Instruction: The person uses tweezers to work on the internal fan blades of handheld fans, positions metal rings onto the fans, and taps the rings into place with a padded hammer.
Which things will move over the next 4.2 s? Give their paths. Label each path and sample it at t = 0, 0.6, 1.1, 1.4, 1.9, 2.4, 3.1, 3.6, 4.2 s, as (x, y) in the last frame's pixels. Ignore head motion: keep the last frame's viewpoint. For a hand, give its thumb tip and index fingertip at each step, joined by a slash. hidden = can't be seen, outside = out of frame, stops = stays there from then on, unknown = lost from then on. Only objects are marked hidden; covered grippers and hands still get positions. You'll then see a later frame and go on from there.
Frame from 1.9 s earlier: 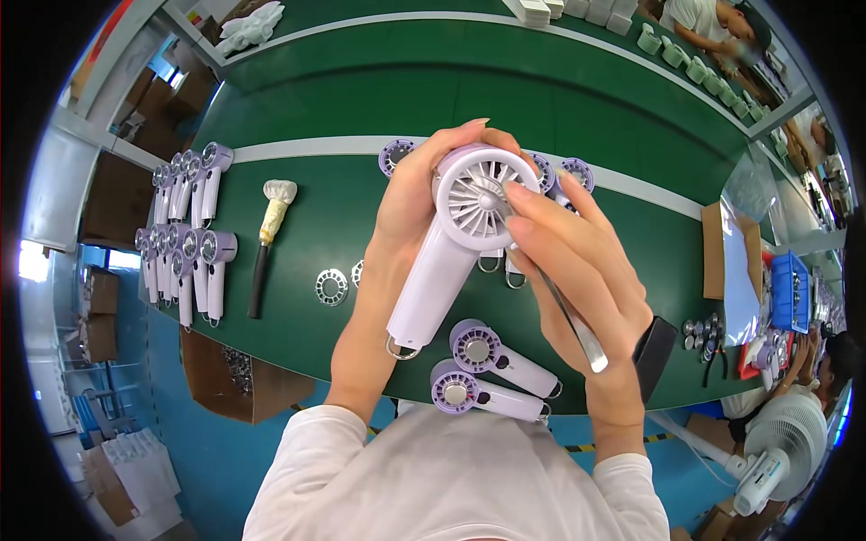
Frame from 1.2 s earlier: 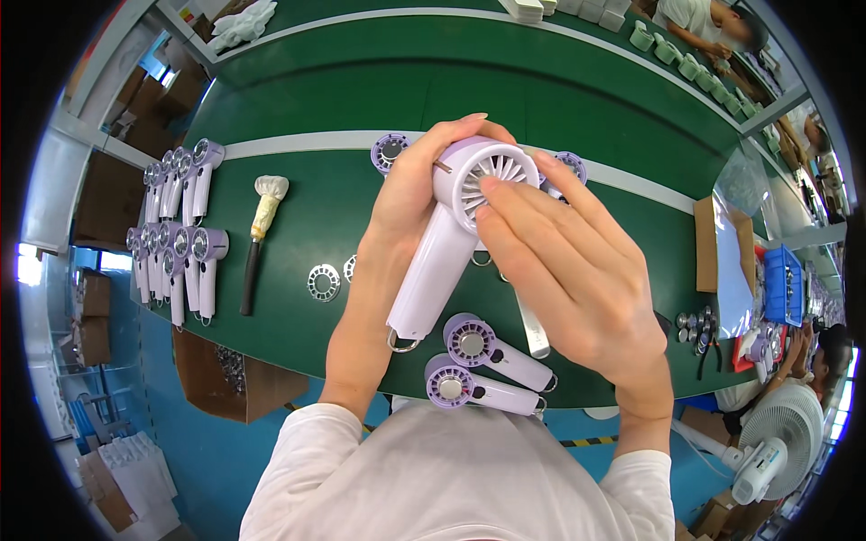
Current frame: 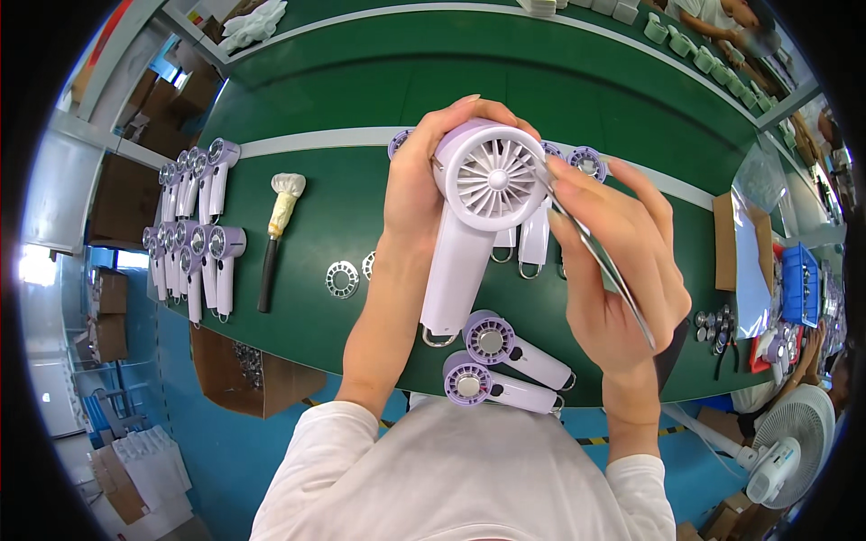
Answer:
lilac handheld fan: (470, 233) (468, 224) (472, 219) (477, 221) (504, 223) (517, 234) (588, 244) (563, 239) (583, 257)
metal tweezers: (598, 254) (595, 242) (586, 225) (577, 216) (660, 291) (659, 271) (658, 258) stops
left hand: (456, 98)/(510, 119) (448, 94)/(499, 112) (452, 96)/(501, 113) (468, 100)/(513, 121) (521, 120)/(550, 147) (530, 121)/(562, 152) (609, 221)/(629, 191) (566, 204)/(596, 170) (597, 145)/(600, 151)
right hand: (562, 209)/(562, 185) (554, 200)/(558, 179) (544, 185)/(545, 169) (547, 190)/(540, 178) (637, 258)/(649, 245) (636, 229)/(639, 219) (569, 260)/(557, 229) (555, 256)/(536, 227) (577, 269)/(551, 239)

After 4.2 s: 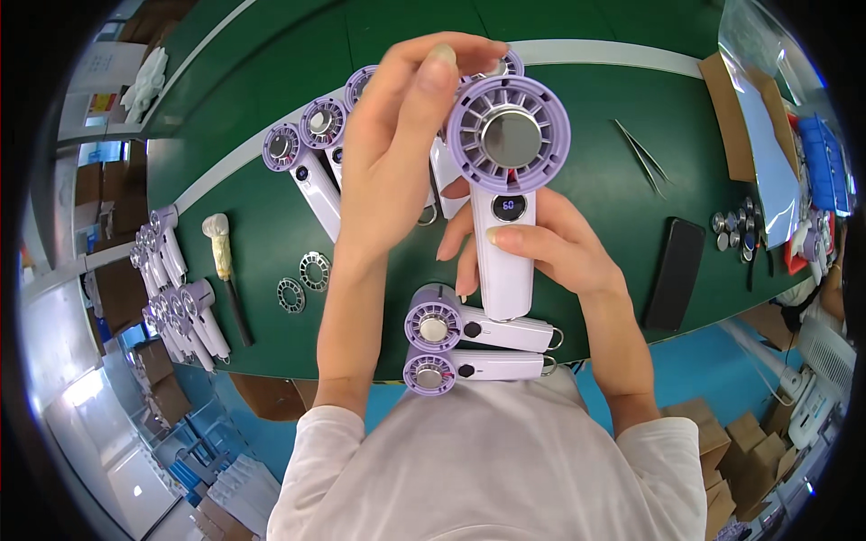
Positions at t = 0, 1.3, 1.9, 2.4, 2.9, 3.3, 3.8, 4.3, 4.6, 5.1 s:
lilac handheld fan: (509, 203) (583, 129) (584, 124) (566, 121) (526, 155) stops
lilac handheld fan: (478, 327) (478, 327) (478, 327) (478, 327) (478, 327) (470, 283) (420, 233) (406, 246) (340, 237) (308, 300)
metal tweezers: (641, 154) (641, 154) (641, 154) (641, 154) (641, 154) (641, 154) (641, 154) (659, 149) (651, 223) (686, 256)
left hand: (426, 47)/(475, 46) (384, 38)/(436, 35) (593, 93)/(582, 30) (572, 89)/(561, 42) (441, 248)/(433, 212) (436, 294)/(394, 239) (457, 154)/(424, 134) (358, 63)/(428, 64) (279, 78)/(317, 74) (260, 113)/(285, 123)
right hand: (494, 230)/(451, 195) (586, 137)/(545, 110) (572, 112)/(546, 101) (557, 113)/(573, 102) (505, 313)/(511, 276) (483, 287)/(504, 257) (460, 274)/(463, 225) (654, 151)/(658, 159) (645, 222)/(653, 218) (637, 225)/(654, 198)

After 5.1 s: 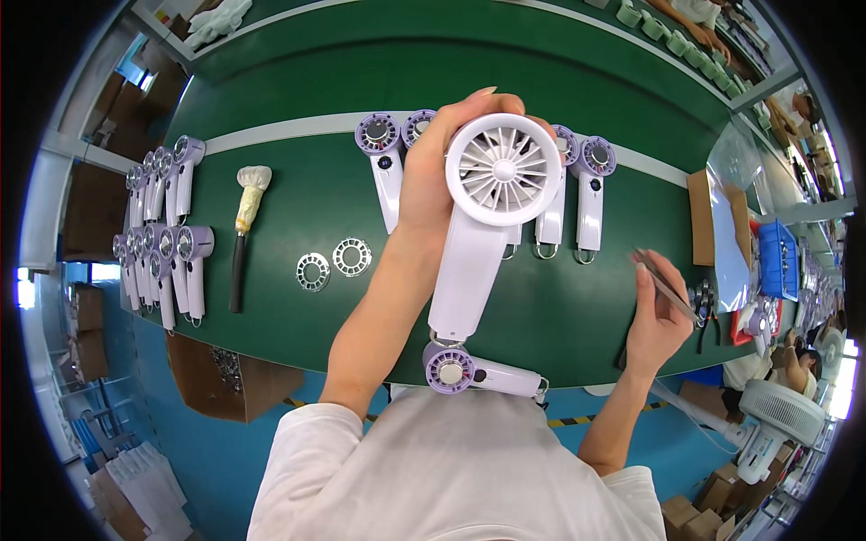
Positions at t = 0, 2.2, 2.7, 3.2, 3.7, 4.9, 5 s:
metal tweezers: (668, 289) (595, 247) (650, 300) (616, 252) (621, 246) (626, 279) (604, 276)
left hand: (468, 94)/(510, 113) (484, 106)/(526, 124) (479, 92)/(512, 116) (482, 91)/(526, 125) (507, 104)/(540, 140) (493, 101)/(531, 141) (493, 101)/(532, 140)
right hand: (637, 270)/(649, 254) (540, 206)/(556, 186) (613, 278)/(643, 237) (573, 241)/(595, 215) (577, 239)/(580, 211) (580, 268)/(594, 237) (560, 264)/(574, 236)

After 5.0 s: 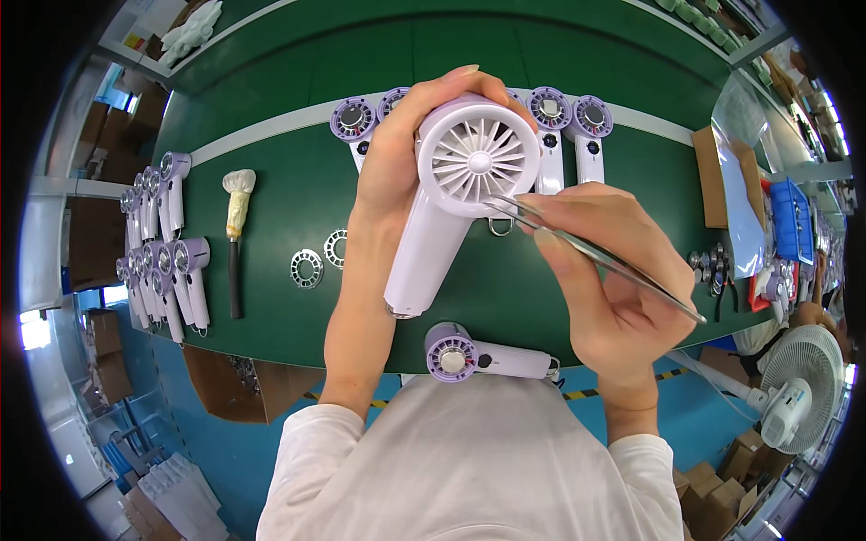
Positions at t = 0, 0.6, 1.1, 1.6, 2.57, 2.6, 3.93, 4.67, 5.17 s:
lilac handheld fan: (444, 216) (440, 217) (452, 219) (465, 215) (452, 208) (451, 207) (484, 210) (415, 320) (378, 364)
metal tweezers: (598, 254) (599, 266) (610, 260) (589, 248) (592, 269) (595, 269) (636, 225) (646, 230) (646, 230)
left hand: (451, 67)/(500, 103) (446, 63)/(490, 97) (451, 65)/(508, 99) (437, 66)/(485, 90) (414, 65)/(462, 82) (411, 64)/(458, 81) (464, 72)/(506, 96) unknown
right hand: (545, 242)/(556, 210) (555, 236)/(558, 210) (570, 232)/(583, 208) (530, 203)/(554, 180) (551, 219)/(570, 181) (566, 229)/(588, 187) (645, 232)/(646, 201) (445, 384)/(440, 334) (426, 421)/(414, 381)

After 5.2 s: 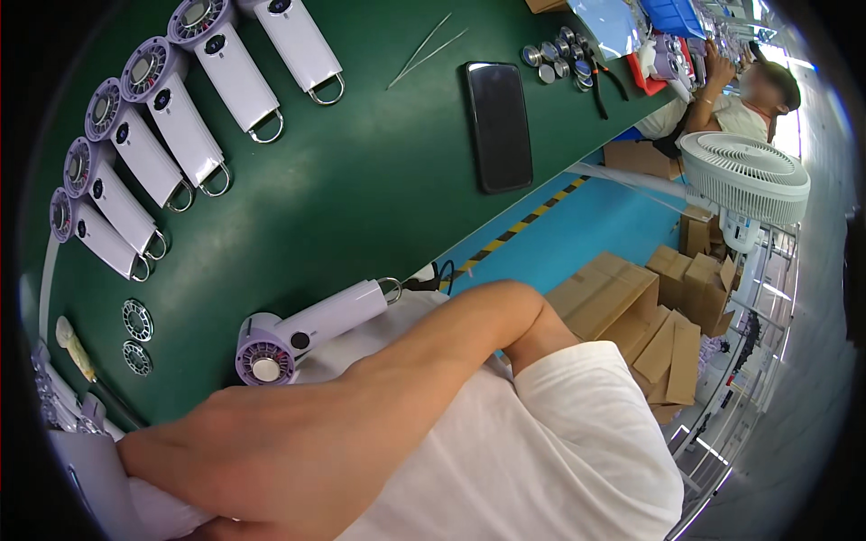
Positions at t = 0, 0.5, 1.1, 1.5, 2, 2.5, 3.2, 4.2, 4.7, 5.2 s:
lilac handheld fan: (146, 500) (144, 415) (151, 313) (132, 288) (85, 289) hidden hidden hidden hidden (74, 443)
right hand: (227, 511)/(192, 478) (200, 460)/(148, 413) (163, 359)/(127, 308) (161, 310)/(140, 270) (192, 333)/(148, 244) (189, 177)/(166, 139) (68, 197)/(62, 181) (75, 199)/(70, 183) stops

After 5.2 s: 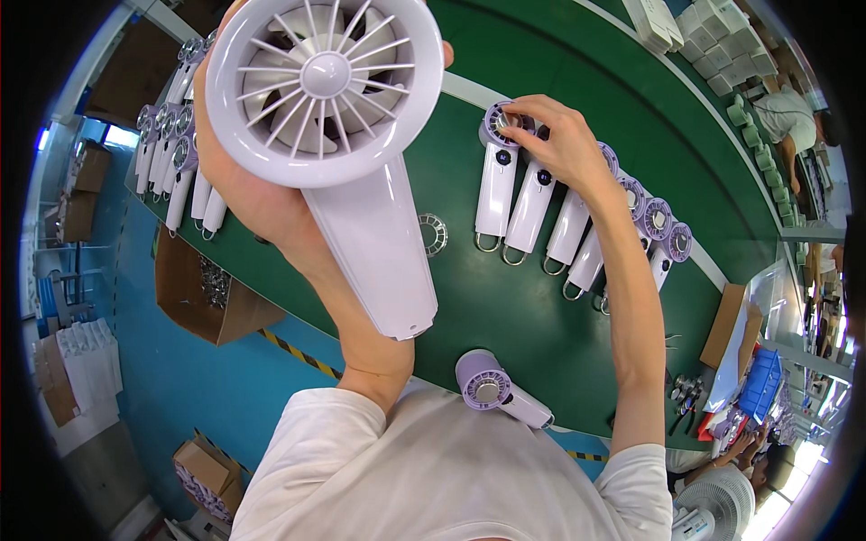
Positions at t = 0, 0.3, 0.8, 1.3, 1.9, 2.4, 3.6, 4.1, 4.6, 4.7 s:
lilac handheld fan: (355, 188) (356, 188) (354, 191) (347, 191) (353, 184) (350, 180) (386, 189) (408, 199) (429, 195) (435, 197)
left hand: (242, 70)/(269, 17) (221, 77)/(276, 1) (191, 91)/outside (160, 144)/outside (178, 110)/outside (189, 62)/outside (285, 9)/outside (301, 1)/outside outside outside
right hand: (507, 131)/(510, 110) (508, 131)/(510, 110) (508, 132)/(511, 108) (505, 203)/(514, 180) (484, 222)/(496, 189) (505, 232)/(527, 201) (521, 244)/(569, 215) (549, 263)/(591, 244) (581, 268)/(622, 256) (580, 267)/(623, 257)

